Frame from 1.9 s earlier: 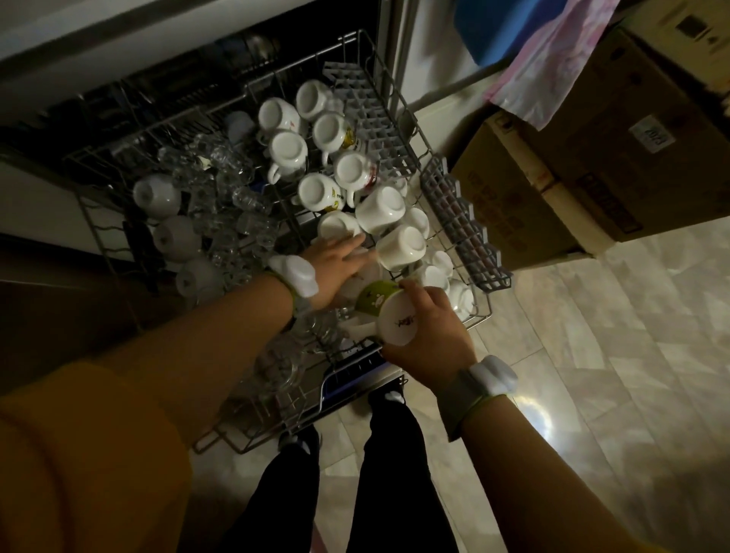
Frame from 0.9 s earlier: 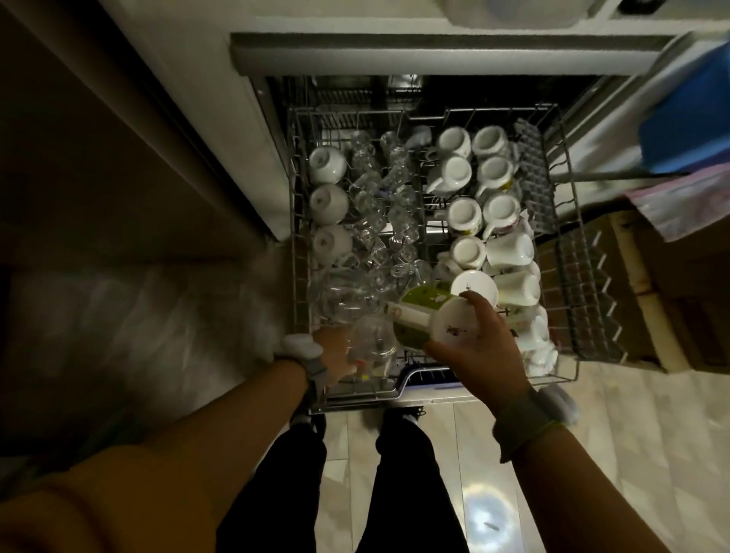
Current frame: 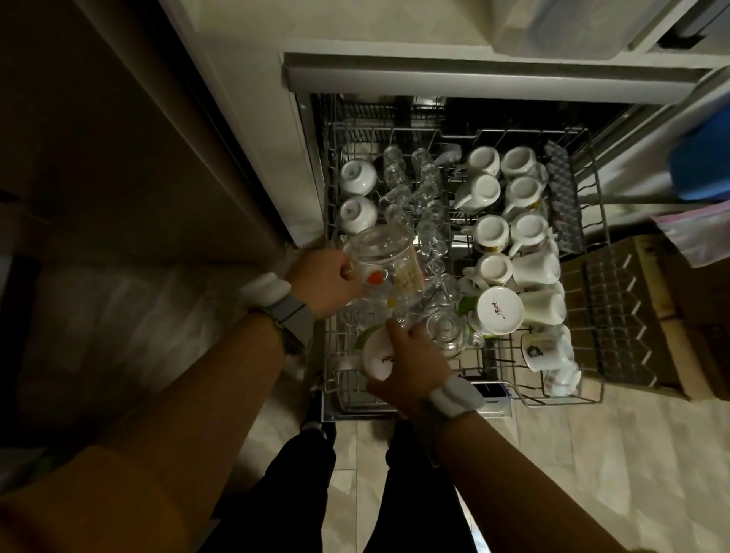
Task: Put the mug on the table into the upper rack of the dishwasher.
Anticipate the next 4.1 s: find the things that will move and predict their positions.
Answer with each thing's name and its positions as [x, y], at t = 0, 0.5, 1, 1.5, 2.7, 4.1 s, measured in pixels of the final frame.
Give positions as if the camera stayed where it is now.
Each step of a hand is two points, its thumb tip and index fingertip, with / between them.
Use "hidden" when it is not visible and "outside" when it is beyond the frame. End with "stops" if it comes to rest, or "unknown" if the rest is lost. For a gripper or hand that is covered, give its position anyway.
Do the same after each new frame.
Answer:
green and white cartoon mug: [378, 351] [373, 355] [374, 354] [381, 354] hidden [404, 360]
clear glass mug with orange prints: [384, 265] [368, 267] [368, 274] [367, 275] [456, 309] [450, 381]
left hand: [355, 281]/[340, 286] [340, 279]/[326, 280] [339, 286]/[326, 289] [339, 286]/[324, 289] [465, 357]/[472, 357] [405, 388]/[414, 320]
right hand: [364, 380]/[386, 315] [361, 383]/[384, 332] [355, 371]/[391, 329] [357, 363]/[398, 346] [479, 305]/[460, 305] [476, 356]/[465, 373]

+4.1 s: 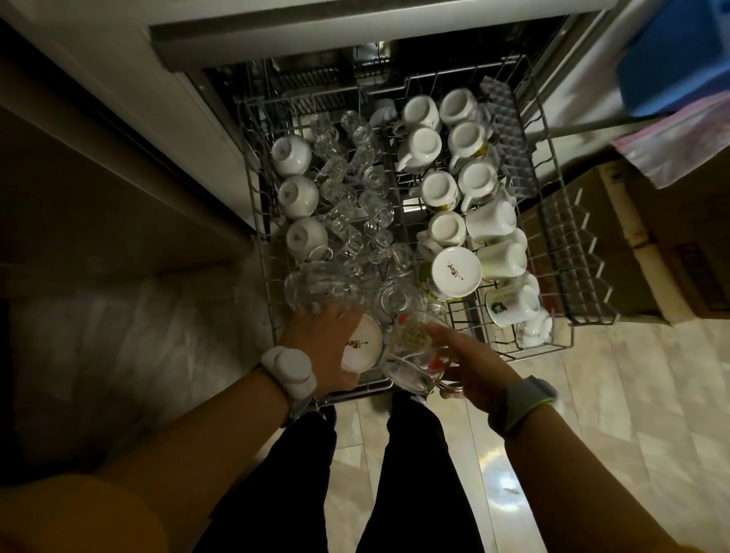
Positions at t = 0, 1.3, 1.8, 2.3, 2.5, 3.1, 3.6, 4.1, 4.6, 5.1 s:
green and white cartoon mug: [357, 343] [333, 354] [335, 354] [334, 353] [339, 348] hidden hidden hidden hidden hidden
clear glass mug with orange prints: [415, 353] [364, 345] [371, 351] [379, 351] [383, 349] [374, 336] [357, 340] [343, 343] [326, 352] [331, 349]
left hand: [361, 372]/[362, 300] [338, 363]/[332, 303] [335, 349]/[339, 310] [341, 352]/[337, 320] [353, 364]/[349, 326] [369, 350]/[364, 306] [353, 320]/[333, 302] [331, 330]/[311, 312] [325, 329]/[304, 310] [316, 327]/[298, 307]
right hand: [425, 328]/[423, 345] [377, 311]/[346, 340] [384, 319]/[351, 357] [393, 334]/[355, 366] [398, 332]/[355, 365] [393, 320]/[349, 352] [382, 333]/[332, 350] [367, 332]/[332, 351] [353, 341]/[350, 344] [304, 361]/[294, 333]

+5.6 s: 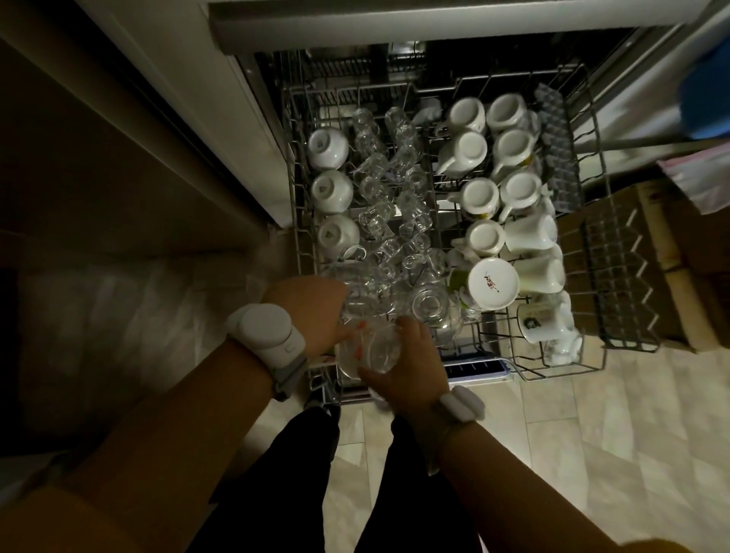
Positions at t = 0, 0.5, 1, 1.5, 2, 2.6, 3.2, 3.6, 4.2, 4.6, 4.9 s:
green and white cartoon mug: hidden hidden hidden hidden hidden [458, 224] [458, 217] [450, 217] [452, 217] [445, 217] [445, 217]
clear glass mug with orange prints: [367, 350] [386, 340] [367, 343] [369, 344] [369, 340] [382, 342] [382, 342] [382, 342] [382, 342] hidden hidden
gray folding cup shelf: [620, 280] [620, 280] [620, 280] [620, 280] [620, 280] [620, 280] [620, 280] [620, 280] [620, 280] [616, 257] [612, 259]
left hand: [366, 323]/[344, 303] [364, 317]/[347, 300] [360, 330]/[345, 303] [362, 331]/[344, 309] [363, 339]/[352, 302] [466, 234]/[471, 182] [459, 230]/[462, 200] [450, 236]/[453, 183] [460, 248]/[439, 183] [509, 293]/[520, 258] [467, 335]/[481, 294]
right hand: [354, 359]/[387, 320] [370, 330]/[411, 308] [351, 332]/[387, 305] [383, 354]/[387, 308] [358, 343]/[399, 322] [471, 292]/[473, 289] [512, 305]/[511, 304] [509, 302]/[507, 299] [539, 295]/[538, 287] [614, 292]/[635, 280] [625, 292]/[624, 287]

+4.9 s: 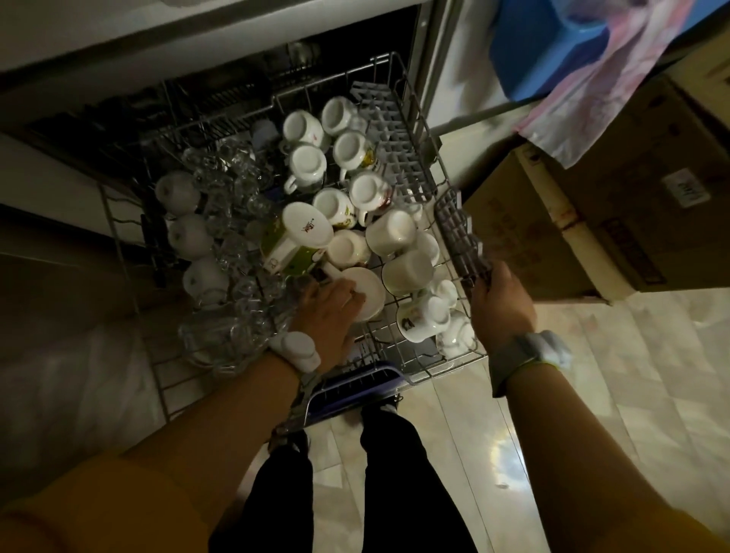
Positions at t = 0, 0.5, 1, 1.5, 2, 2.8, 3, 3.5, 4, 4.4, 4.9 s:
red mug with yellow inside: hidden hidden hidden outside outside outside outside hidden outside outside [419, 366]
gray folding cup shelf: [462, 242] [474, 259] stops
left hand: [344, 352]/[353, 306] [424, 385]/[428, 347] outside unknown
right hand: [480, 273]/[485, 266] [521, 355]/[555, 312] outside unknown

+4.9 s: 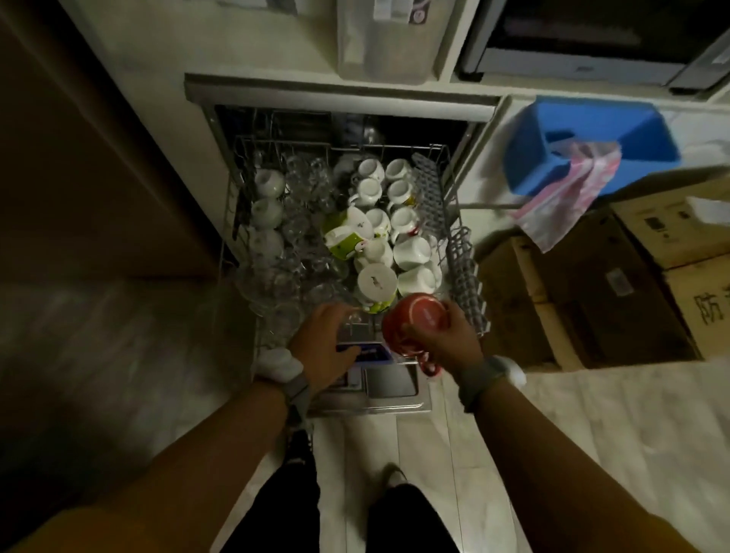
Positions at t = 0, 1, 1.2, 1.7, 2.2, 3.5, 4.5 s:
red mug with yellow inside: [415, 324] [394, 320] [391, 318] [390, 315] [390, 318] [463, 349] [432, 317]
small white mug with dark picture: hidden hidden hidden hidden hidden [428, 315] [387, 312]
left hand: [359, 346]/[354, 307] [369, 305]/[372, 302] [367, 313]/[371, 303] [345, 353]/[364, 329] [342, 349]/[353, 335] [425, 323]/[431, 302] [392, 328]/[389, 290]
right hand: [401, 328]/[427, 302] [380, 328]/[406, 297] [376, 325]/[403, 294] [375, 319]/[403, 292] [379, 320]/[408, 296] [463, 342]/[491, 339] [430, 303]/[456, 312]

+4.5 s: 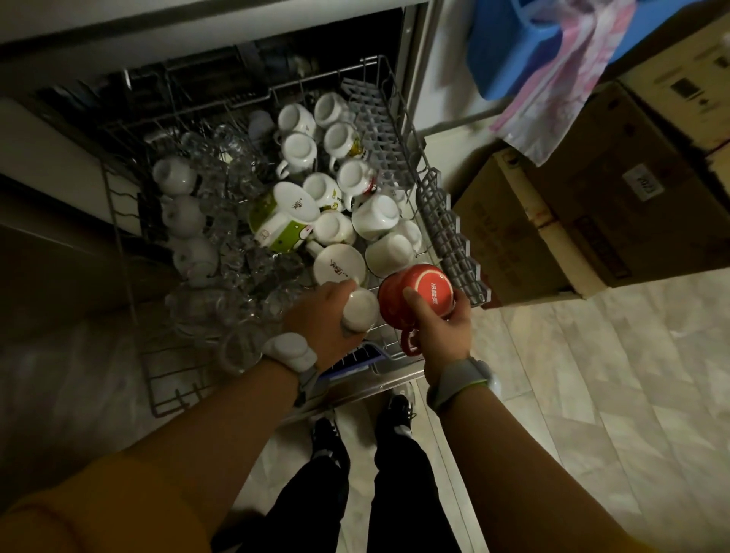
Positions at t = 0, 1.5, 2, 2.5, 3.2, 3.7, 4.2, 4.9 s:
red mug with yellow inside: [416, 296] [393, 302] [395, 301] [394, 301] [402, 298] [405, 293] [411, 292] [399, 290]
small white mug with dark picture: [358, 310] [339, 316] [348, 315] [352, 315] [351, 315] [367, 312] [368, 317] [369, 321]
left hand: [369, 329]/[354, 281] [348, 336]/[334, 286] [361, 333]/[343, 290] [364, 333]/[345, 288] [359, 340]/[343, 289] [364, 340]/[365, 290] [355, 317]/[377, 287] [349, 337]/[369, 293]
right hand: [407, 290]/[444, 284] [371, 310]/[420, 286] [383, 330]/[412, 265] [384, 328]/[403, 265] [416, 328]/[387, 264] [406, 324]/[407, 254] [399, 318]/[421, 257] [377, 306]/[414, 262]

